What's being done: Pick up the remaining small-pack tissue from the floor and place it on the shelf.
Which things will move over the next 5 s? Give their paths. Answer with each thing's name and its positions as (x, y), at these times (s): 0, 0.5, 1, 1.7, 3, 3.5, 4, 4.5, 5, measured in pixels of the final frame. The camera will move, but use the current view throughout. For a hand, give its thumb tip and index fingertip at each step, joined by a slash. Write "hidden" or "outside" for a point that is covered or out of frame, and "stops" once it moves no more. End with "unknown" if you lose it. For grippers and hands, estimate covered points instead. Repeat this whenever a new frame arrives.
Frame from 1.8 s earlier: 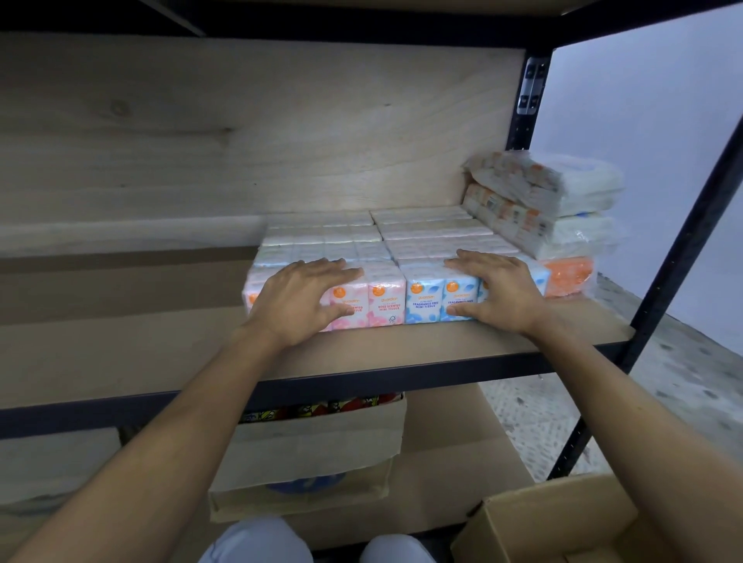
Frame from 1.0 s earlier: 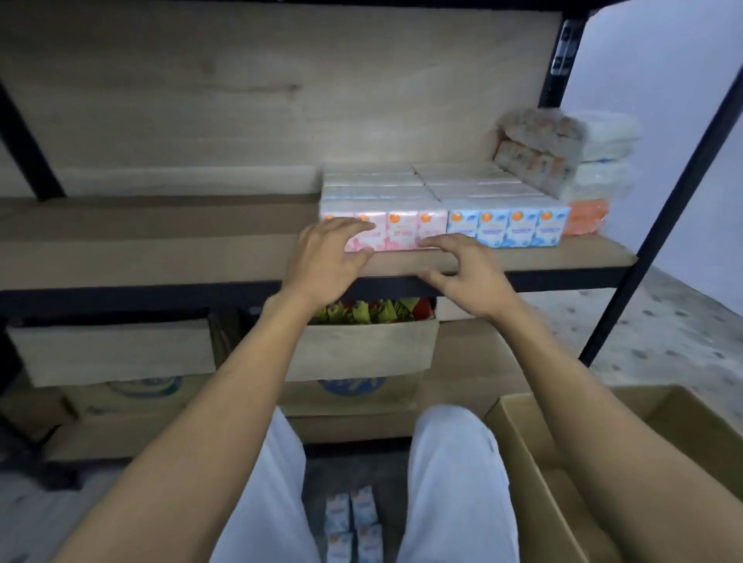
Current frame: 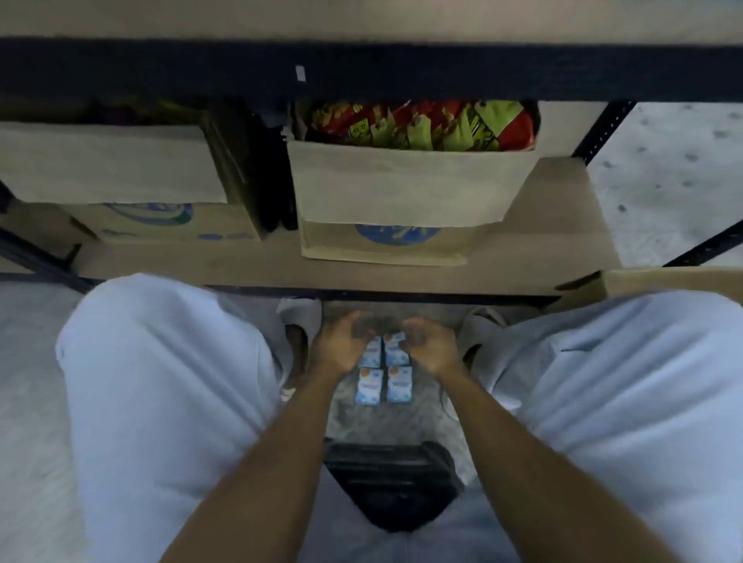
small blue tissue pack: (369, 387) (369, 387) (371, 379) (374, 377) (314, 201) outside outside outside outside
small blue tissue pack: (399, 384) (399, 384) (398, 379) (400, 379) (379, 195) outside outside outside outside
left hand: (374, 327)/(370, 314) (373, 380)/(369, 364) (378, 394)/(372, 373) (382, 399)/(374, 373) (336, 242)/(310, 187) outside (233, 0)/outside outside outside
right hand: (401, 344)/(401, 327) (392, 379)/(394, 367) (389, 387)/(392, 368) (396, 392)/(398, 378) (360, 238)/(382, 176) outside outside outside outside

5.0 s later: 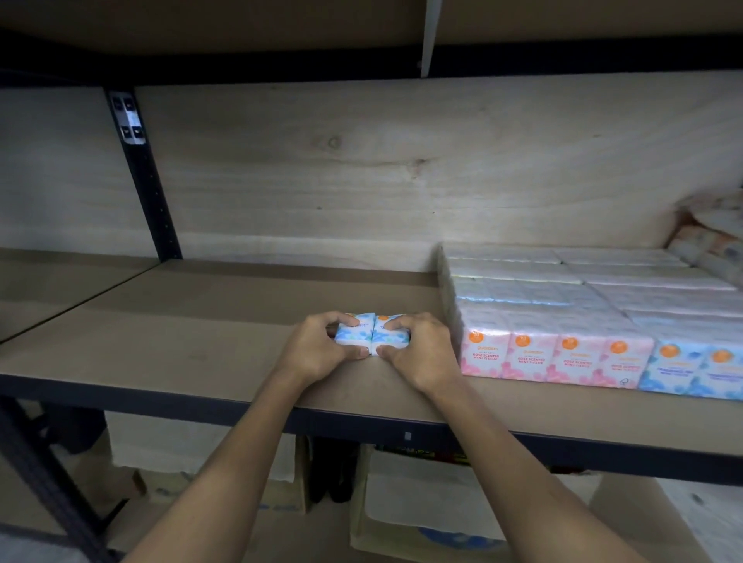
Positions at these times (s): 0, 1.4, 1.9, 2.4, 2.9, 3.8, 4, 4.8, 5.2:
small blue tissue pack: (354, 332) (355, 318) stops
small blue tissue pack: (391, 333) (388, 320) stops
left hand: (369, 354)/(360, 326) (364, 338)/(357, 310) (363, 339)/(358, 310) (371, 361)/(359, 322) (397, 470)/(394, 417) outside outside outside outside
right hand: (379, 348)/(387, 324) (377, 335)/(386, 310) (378, 334)/(386, 309) (391, 354)/(394, 326) (415, 460)/(409, 425) outside outside outside outside

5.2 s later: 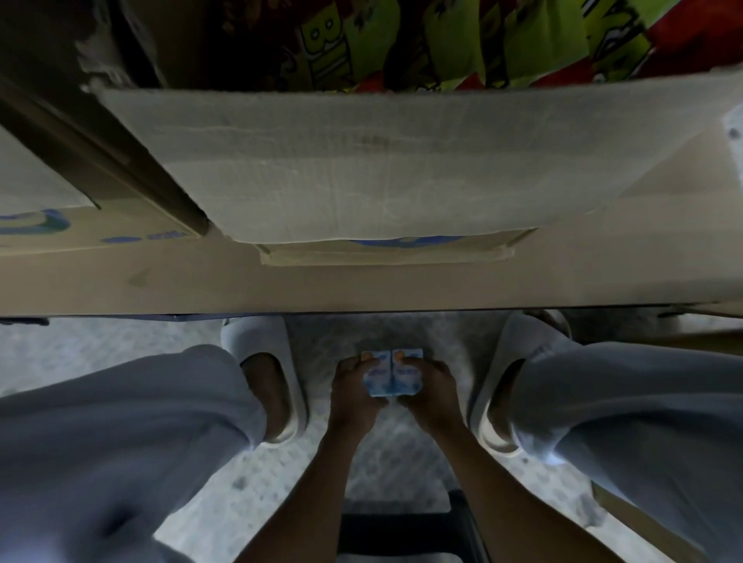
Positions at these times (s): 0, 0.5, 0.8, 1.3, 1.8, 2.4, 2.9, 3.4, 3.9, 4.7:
small blue tissue pack: (376, 373) (376, 376) (375, 378) (345, 374) outside hidden hidden hidden hidden hidden
small blue tissue pack: (407, 371) (409, 374) (412, 375) (404, 380) (223, 416) hidden hidden hidden hidden hidden
left hand: (385, 400)/(376, 363) (384, 403)/(379, 371) (394, 404)/(385, 373) (350, 403)/(343, 367) (78, 520)/outside unknown
right hand: (399, 390)/(401, 383) (395, 397)/(402, 374) (400, 404)/(406, 383) (394, 425)/(402, 374) (214, 505)/(199, 393) unknown

